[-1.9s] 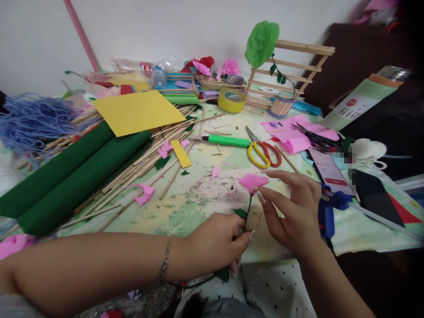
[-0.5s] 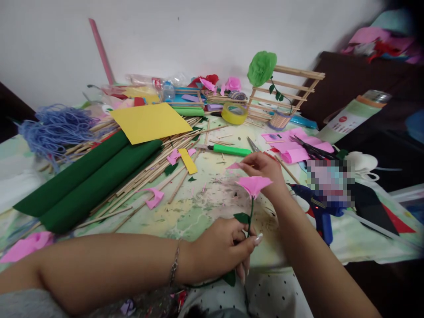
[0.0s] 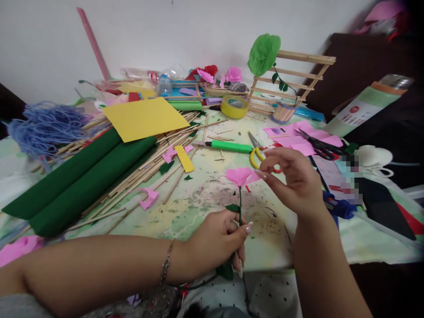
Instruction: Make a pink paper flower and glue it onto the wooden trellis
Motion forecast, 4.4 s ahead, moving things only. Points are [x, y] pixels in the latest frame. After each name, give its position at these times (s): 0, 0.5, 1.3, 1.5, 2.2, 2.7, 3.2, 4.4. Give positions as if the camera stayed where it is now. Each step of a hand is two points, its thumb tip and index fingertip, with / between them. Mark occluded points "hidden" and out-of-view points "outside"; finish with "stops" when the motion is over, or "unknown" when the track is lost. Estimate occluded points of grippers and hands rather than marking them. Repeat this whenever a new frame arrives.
pink paper flower with green stem: [241, 180] [242, 182] [242, 184] [244, 184] [246, 185] [248, 187] [249, 187] [252, 188]
left hand: [258, 227]/[248, 234] [255, 229]/[247, 238] [255, 232]/[248, 243] [254, 231]/[248, 240] [253, 233]/[247, 242] [252, 236]/[247, 246] [252, 237]/[247, 245] [253, 239]/[247, 249]
right hand: [262, 174]/[268, 153] [258, 178]/[251, 164] [249, 176]/[235, 161] [263, 182]/[256, 168] [260, 198]/[253, 194] [261, 198]/[256, 194] [264, 202]/[260, 198] [269, 202]/[264, 198]

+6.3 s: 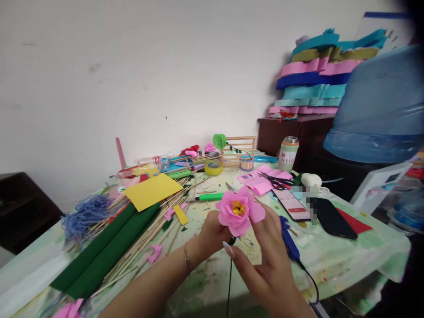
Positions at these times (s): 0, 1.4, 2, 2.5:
pink paper flower with green stem: [238, 214] [263, 203] [284, 232] [278, 232]
right hand: [231, 242]/[238, 206] [270, 223]/[260, 210] [285, 242]/[267, 241] [297, 240]/[269, 213]

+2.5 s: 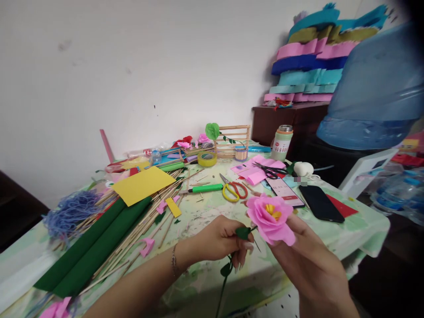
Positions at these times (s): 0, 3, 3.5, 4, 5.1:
pink paper flower with green stem: [270, 220] [186, 162] stops
left hand: [260, 245]/[245, 258] [185, 144]/[181, 144] [245, 273]/[256, 271] outside [222, 184]/[220, 187]

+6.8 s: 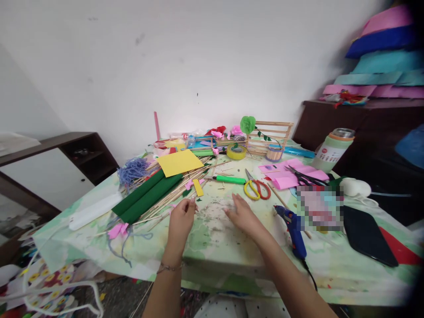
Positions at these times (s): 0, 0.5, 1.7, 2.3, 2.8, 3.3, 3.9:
left hand: [195, 198]/[197, 209] [160, 208]/[160, 214] [219, 227]/[219, 237] [197, 219]/[200, 228] [203, 213]/[201, 204] [203, 219]/[207, 221] [205, 265]/[237, 258]
right hand: [227, 209]/[232, 194] [196, 232]/[205, 208] [215, 230]/[199, 210] [238, 224]/[206, 213] [254, 213]/[219, 207] [224, 235]/[207, 222] [206, 292]/[202, 280]

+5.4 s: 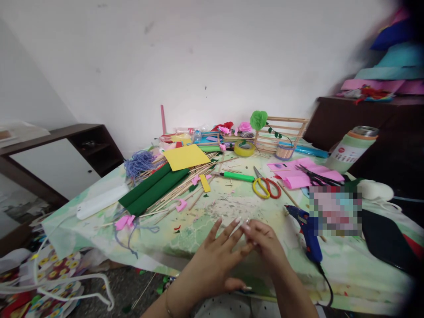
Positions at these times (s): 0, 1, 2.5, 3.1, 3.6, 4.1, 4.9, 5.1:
left hand: [245, 289]/[255, 241] [235, 266]/[230, 218] [256, 258]/[258, 216] outside [248, 259]/[240, 212] [247, 275]/[237, 212] [229, 230]/[221, 203] [232, 230]/[227, 206]
right hand: [247, 223]/[253, 239] [238, 235]/[233, 211] [219, 274]/[211, 229] [259, 241]/[261, 254] [295, 232]/[274, 221] [253, 232]/[262, 252] [231, 236]/[224, 231] [241, 220]/[232, 205]

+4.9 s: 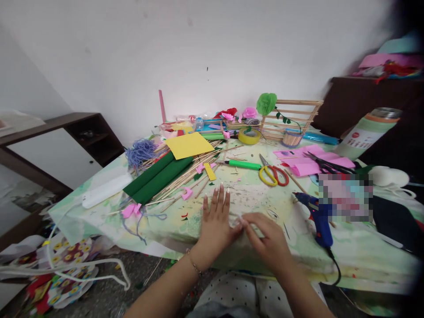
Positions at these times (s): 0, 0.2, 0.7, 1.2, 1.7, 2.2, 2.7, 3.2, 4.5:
left hand: [237, 217]/[228, 191] [240, 217]/[235, 194] [216, 188]/[219, 195] [250, 211]/[241, 221] [222, 196]/[215, 177] [234, 200]/[227, 183] [240, 213]/[232, 188] [237, 242]/[234, 212] [233, 232]/[233, 212]
right hand: [241, 223]/[233, 218] [250, 208]/[240, 193] [233, 220]/[234, 196] [227, 239]/[217, 232] [243, 216]/[234, 198] [243, 212]/[240, 213] [220, 283]/[206, 256] [243, 239]/[239, 216] [242, 234]/[241, 216]

